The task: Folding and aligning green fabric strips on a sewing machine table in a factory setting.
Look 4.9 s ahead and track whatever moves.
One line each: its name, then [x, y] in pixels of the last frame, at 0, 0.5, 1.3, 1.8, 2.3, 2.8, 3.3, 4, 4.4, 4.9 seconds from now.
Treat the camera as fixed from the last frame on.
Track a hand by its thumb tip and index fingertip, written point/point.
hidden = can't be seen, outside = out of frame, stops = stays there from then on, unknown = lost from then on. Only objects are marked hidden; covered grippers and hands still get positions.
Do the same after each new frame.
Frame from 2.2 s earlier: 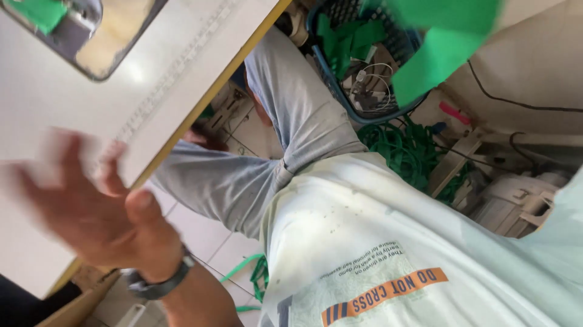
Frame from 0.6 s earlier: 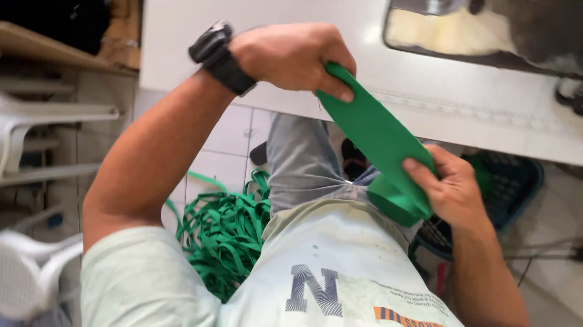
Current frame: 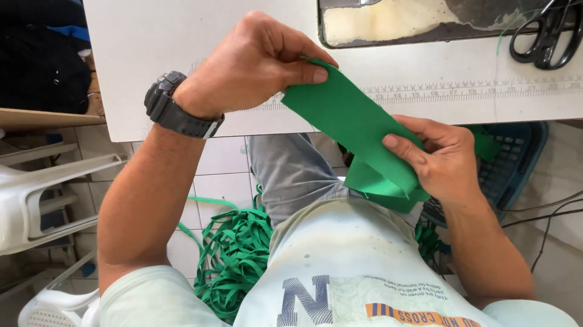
wide green fabric strip: [360, 127] [357, 138] [339, 142] [337, 139] [343, 129] [348, 127] [349, 124] [354, 138] [349, 124] [346, 125]
left hand: [326, 75]/[336, 70] [330, 86]/[336, 79] [336, 82]/[335, 81] [344, 59]/[335, 62] [369, 30]/[343, 34] [367, 30]/[349, 37] [370, 28]/[358, 35] [367, 58]/[356, 36] [365, 36]/outside [361, 24]/outside
right hand: [385, 144]/[388, 121] [388, 141]/[388, 131] [359, 138]/[363, 134] [355, 134]/[355, 135] [357, 110]/[361, 117] [367, 108]/[372, 119] [369, 103]/[366, 88] [362, 104]/[363, 86] [351, 93]/[366, 57] [347, 84]/[364, 42]

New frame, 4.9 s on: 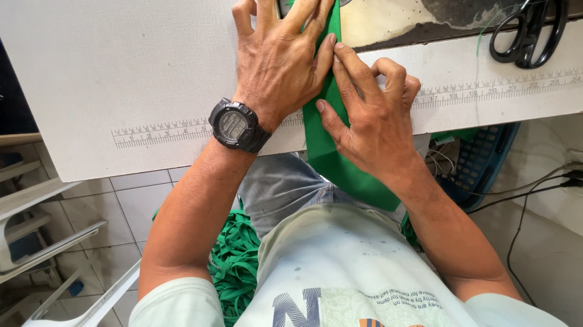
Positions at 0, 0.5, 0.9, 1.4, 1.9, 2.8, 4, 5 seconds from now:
wide green fabric strip: [322, 145] [322, 145] [323, 145] [319, 144] [318, 142] [319, 140] [328, 119] [334, 127]
left hand: [329, 33]/outside [327, 33]/outside [333, 32]/outside [335, 26]/outside [340, 22]/outside [336, 10]/outside [311, 33]/[302, 20] [330, 111]/[332, 101]
right hand: [319, 100]/[334, 52] [318, 102]/[334, 54] [319, 108]/[336, 64] [319, 110]/[334, 67] [319, 109]/[335, 69] [315, 104]/[332, 57] [368, 140]/[388, 139] [348, 169]/[336, 168]

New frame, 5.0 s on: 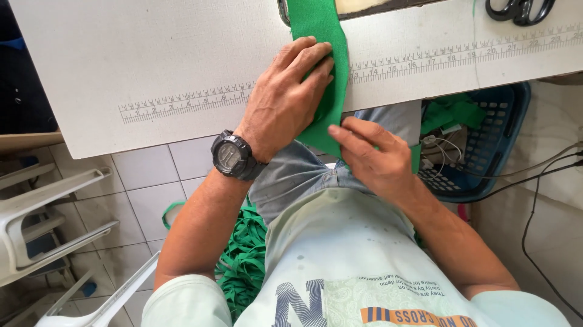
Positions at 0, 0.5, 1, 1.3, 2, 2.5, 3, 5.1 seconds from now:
wide green fabric strip: [333, 91] [331, 106] [329, 109] [329, 111] [328, 106] [329, 100] [322, 70] hidden
black scissors: [520, 9] [520, 9] [520, 9] [520, 9] [520, 9] [520, 9] [520, 9] outside
left hand: [329, 74]/[331, 63] [320, 58]/[342, 37] [318, 56]/[340, 44] [311, 62]/[341, 46] [318, 63]/[342, 45] [322, 67]/[345, 45] [317, 32]/[339, 5] unknown
right hand: [350, 136]/[337, 133] [362, 133]/[343, 133] [367, 132]/[344, 137] [362, 130]/[343, 136] [351, 134]/[343, 135] [354, 135]/[343, 132] [354, 96]/[339, 97] outside

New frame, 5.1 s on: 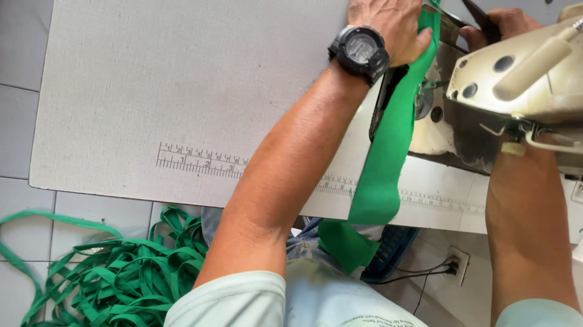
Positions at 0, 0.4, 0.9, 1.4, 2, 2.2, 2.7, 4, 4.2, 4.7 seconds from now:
wide green fabric strip: hidden [393, 145] [379, 156] [364, 167] [381, 244] [380, 243] [382, 226] [400, 223] [399, 218] [398, 216]
black scissors: [477, 18] [456, 7] hidden hidden hidden hidden hidden hidden hidden hidden
right hand: [468, 24]/[487, 20] [455, 10]/[451, 1] [484, 38]/[491, 39] [354, 236]/[372, 202] [386, 275]/[381, 246] [389, 256]/[389, 233] [391, 243]/[388, 236] [421, 242]/[403, 240] [418, 241]/[407, 243] [417, 243]/[406, 245]

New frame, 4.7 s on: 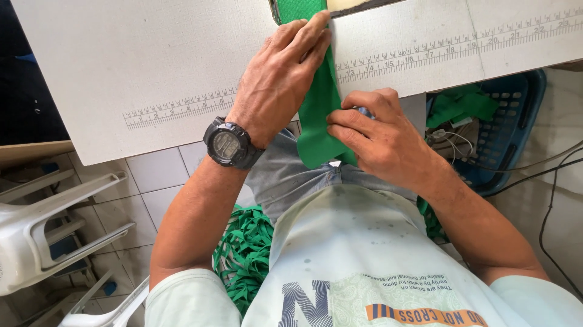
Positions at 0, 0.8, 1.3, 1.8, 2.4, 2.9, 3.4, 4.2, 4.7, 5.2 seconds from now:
wide green fabric strip: [321, 100] [325, 99] [323, 96] [320, 70] [326, 106] [325, 112] [325, 109] [325, 106] [317, 74] [316, 99]
left hand: [310, 55]/[327, 32] [299, 61]/[335, 34] [317, 62]/[334, 32] [315, 34]/outside [318, 62]/[337, 40] [313, 59]/[346, 39] [314, 66]/[339, 42] [318, 70]/[340, 44] [303, 33]/outside [324, 43]/[344, 16]
right hand: [342, 120]/[335, 127] [353, 124]/[334, 126] [354, 125]/[335, 125] [351, 97]/[330, 96] [326, 143]/[325, 144] [337, 154]/[331, 151] [359, 140]/[332, 145] [362, 144]/[333, 144] [341, 106]/[326, 108] [322, 136]/[320, 133]

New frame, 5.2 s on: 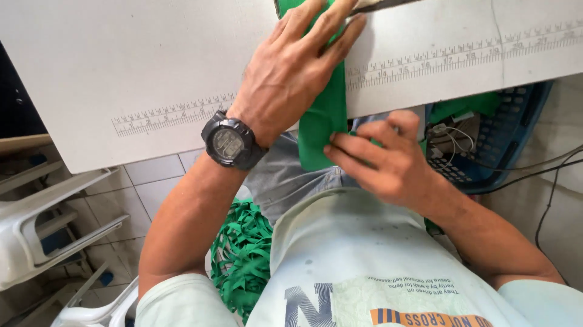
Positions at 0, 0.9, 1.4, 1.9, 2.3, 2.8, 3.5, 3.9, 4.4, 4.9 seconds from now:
wide green fabric strip: [326, 109] [335, 121] [336, 113] [328, 86] [332, 80] outside [332, 119] [332, 117] [333, 111] [324, 69]
left hand: [335, 45]/[359, 17] [318, 64]/[348, 43] [329, 61]/[346, 39] [319, 17]/outside [323, 21]/outside [333, 70]/[357, 38] [321, 68]/[347, 46] [322, 67]/[348, 45] [328, 63]/[348, 39] [305, 11]/outside
right hand: [333, 150]/[330, 146] [367, 161]/[345, 164] [367, 161]/[347, 160] [352, 121]/[339, 123] [351, 120]/[337, 119] [340, 166]/[331, 154] [370, 160]/[342, 161] [373, 160]/[343, 161] [371, 156]/[343, 156] [360, 109]/[333, 106]

